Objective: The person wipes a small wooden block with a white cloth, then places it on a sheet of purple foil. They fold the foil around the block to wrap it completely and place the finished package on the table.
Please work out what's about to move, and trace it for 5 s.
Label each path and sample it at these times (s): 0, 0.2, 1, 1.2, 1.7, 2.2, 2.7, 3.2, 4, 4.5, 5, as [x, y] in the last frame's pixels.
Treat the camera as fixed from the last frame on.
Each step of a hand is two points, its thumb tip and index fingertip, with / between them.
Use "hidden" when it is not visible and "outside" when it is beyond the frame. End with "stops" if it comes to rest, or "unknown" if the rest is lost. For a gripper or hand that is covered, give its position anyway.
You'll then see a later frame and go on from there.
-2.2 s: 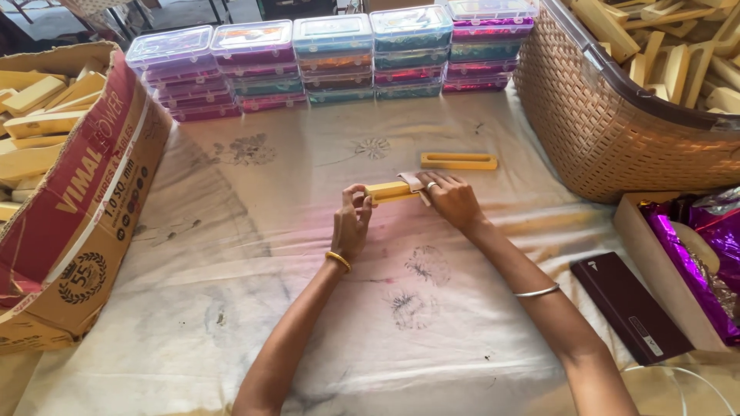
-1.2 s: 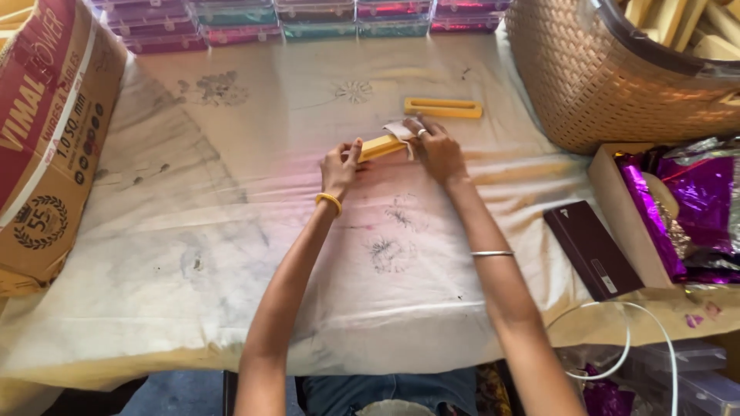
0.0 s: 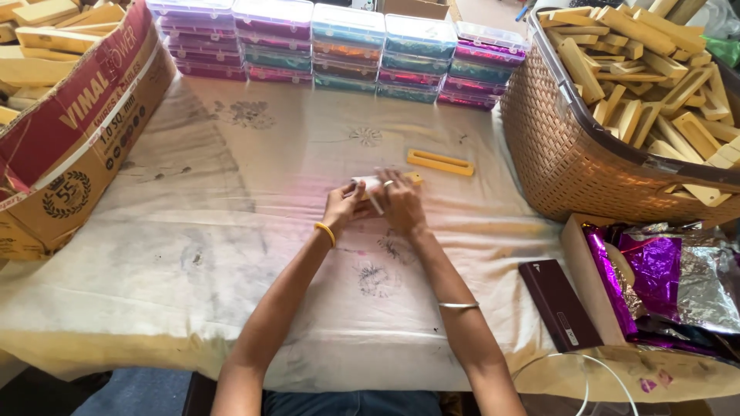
slotted wooden block: [387, 185] [383, 184] [383, 183] [378, 180] [379, 176] [376, 177] [373, 181] [380, 189] [379, 202] [374, 190] [384, 188]
small white cloth: [370, 190] [351, 189] [362, 182] [357, 176] [369, 172] [363, 181] [367, 186] [378, 180] [388, 171] [400, 186] [373, 188]
left hand: [365, 185]/[368, 188] [354, 173]/[362, 186] [352, 176]/[350, 174] [344, 170]/[344, 164] [350, 174]/[348, 161] [359, 186]/[356, 169] [353, 178]/[351, 166] [346, 194]/[359, 168] [371, 216]/[364, 193] [363, 205]/[349, 188] [367, 201]/[356, 181]
right hand: [376, 184]/[379, 169] [362, 193]/[359, 177] [363, 184]/[364, 169] [369, 184]/[362, 167] [377, 181]/[373, 164] [370, 180]/[365, 163] [382, 182]/[374, 172] [365, 189]/[361, 181] [385, 178]/[389, 174] [396, 193]/[394, 186] [385, 192]/[381, 186]

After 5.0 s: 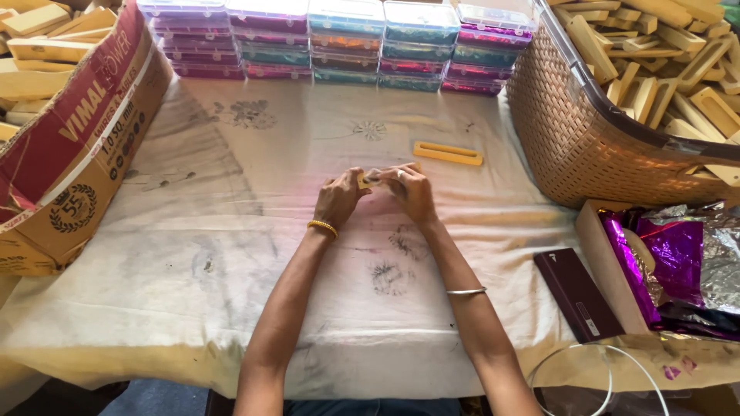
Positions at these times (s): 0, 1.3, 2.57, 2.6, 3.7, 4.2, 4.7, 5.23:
small white cloth: [376, 176] [377, 179] [378, 170] [371, 175] [391, 165] [368, 172] [411, 171] [403, 173]
left hand: [370, 190]/[359, 170] [373, 192]/[365, 174] [372, 191]/[361, 158] [369, 191]/[359, 157] [369, 185]/[369, 159] [371, 184]/[361, 152] [370, 182]/[364, 157] [380, 193]/[375, 179]
right hand: [388, 179]/[384, 173] [388, 184]/[377, 178] [382, 178]/[377, 162] [376, 181]/[371, 164] [394, 169]/[390, 158] [379, 176]/[369, 163] [411, 175]/[413, 158] [403, 166]/[399, 163]

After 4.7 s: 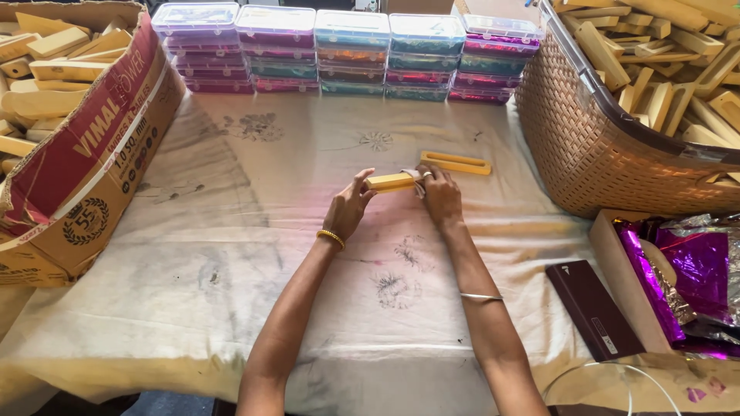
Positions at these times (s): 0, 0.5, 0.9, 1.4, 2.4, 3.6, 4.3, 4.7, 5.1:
slotted wooden block: [394, 180] [387, 193] [399, 201] [392, 194] [409, 182] [391, 159] [416, 198] [419, 188] [408, 198]
small white cloth: [415, 180] [407, 182] [420, 185] [416, 171] [410, 166] [374, 178] [437, 186] [413, 190] [440, 184]
left hand: [375, 192]/[368, 168] [384, 203]/[380, 189] [396, 210]/[394, 194] [391, 198]/[388, 192] [397, 212]/[387, 199] [376, 195]/[379, 201] [400, 215]/[407, 231] [392, 207]/[401, 224] [390, 207]/[382, 219]
right hand: [416, 184]/[417, 167] [406, 176]/[403, 173] [440, 161]/[417, 179] [431, 163]/[415, 173] [419, 170]/[412, 162] [401, 164]/[385, 173] [464, 159]/[441, 162] [423, 158]/[418, 168] [457, 159]/[448, 169]

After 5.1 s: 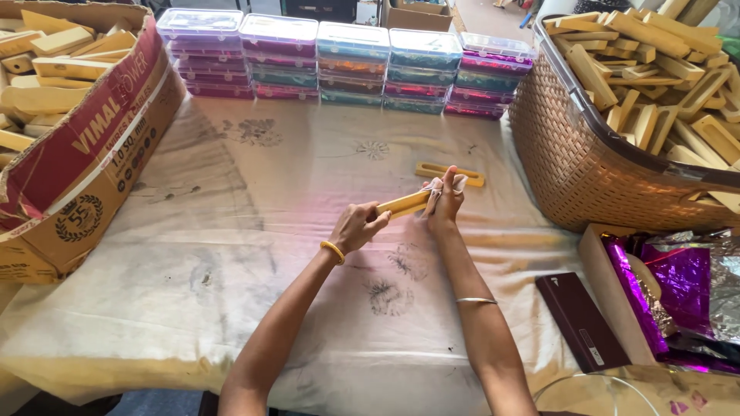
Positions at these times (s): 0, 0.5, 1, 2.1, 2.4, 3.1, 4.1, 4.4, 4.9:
slotted wooden block: [406, 205] [402, 206] [403, 178] [420, 208] [426, 194] [422, 186] [390, 200] [362, 194] [383, 202]
small white cloth: [437, 192] [437, 185] [392, 196] [443, 185] [419, 196] [415, 196] [384, 199] [386, 203] [411, 181]
left hand: [387, 213]/[380, 225] [393, 215]/[374, 217] [387, 204]/[384, 226] [401, 225]/[390, 231] [402, 220]/[401, 231] [403, 225]/[390, 227] [373, 189]/[369, 186] [340, 173]/[340, 174] [365, 193]/[359, 205]
right hand: [455, 167]/[445, 177] [465, 173]/[437, 176] [398, 170]/[394, 172] [454, 165]/[447, 170] [437, 167]/[434, 170] [414, 175]/[412, 172] [390, 204]/[389, 187] [366, 214]/[381, 192] [426, 169]/[411, 193]

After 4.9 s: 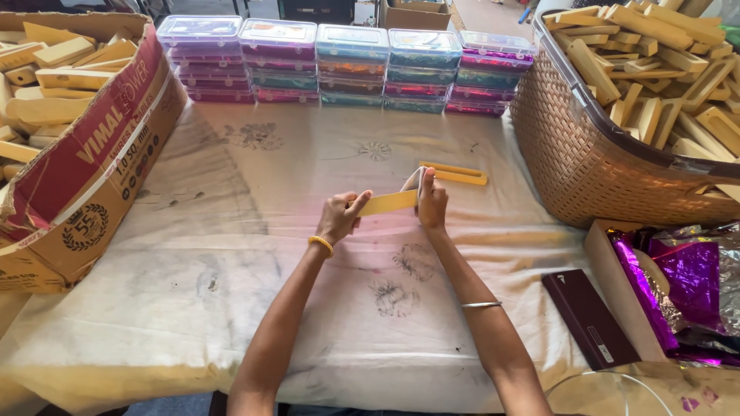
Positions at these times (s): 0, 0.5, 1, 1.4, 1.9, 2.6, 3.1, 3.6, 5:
small white cloth: [415, 183] [415, 184] [408, 189] [363, 204] [391, 195] [403, 197] [375, 211] [403, 193] [409, 185]
left hand: [370, 195]/[364, 207] [385, 207]/[366, 207] [360, 188]/[363, 211] [346, 185]/[361, 215] [353, 188]/[362, 201] [378, 216]/[376, 201] [376, 209]/[362, 185] [379, 211]/[370, 185] [371, 207]/[364, 185]
right hand: [430, 170]/[415, 194] [430, 167]/[413, 190] [402, 185]/[402, 183] [356, 208]/[350, 194] [395, 190]/[393, 188] [409, 186]/[412, 197] [373, 200]/[375, 197] [404, 192]/[410, 192] [419, 189]/[418, 183]

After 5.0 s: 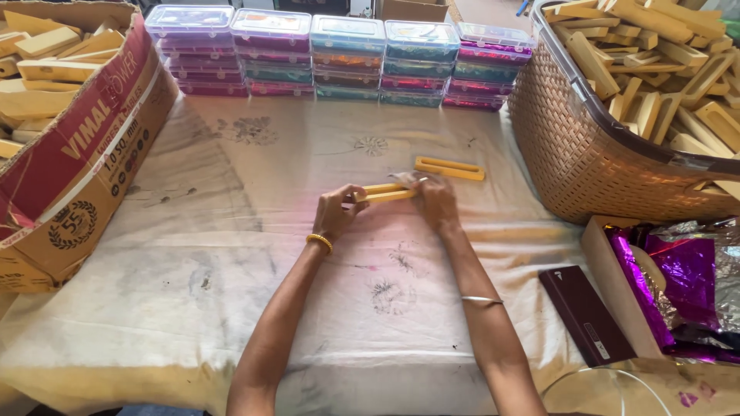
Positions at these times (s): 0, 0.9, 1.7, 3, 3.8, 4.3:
slotted wooden block: [385, 192] [335, 174] stops
slotted wooden block: [450, 168] [406, 187] [387, 192] [386, 194] [394, 192] [395, 197]
small white cloth: [406, 180] [414, 189] [373, 196] [399, 185] [393, 192] [384, 200]
left hand: [368, 203]/[360, 181] [367, 206]/[358, 187] [371, 207]/[360, 189] [373, 205]/[360, 178] [377, 202]/[371, 178] [370, 209]/[374, 188]
right hand: [416, 185]/[415, 178] [408, 195]/[412, 183] [381, 199]/[370, 193] [402, 188]/[400, 173] [392, 188]/[389, 177] [397, 199]/[390, 185]

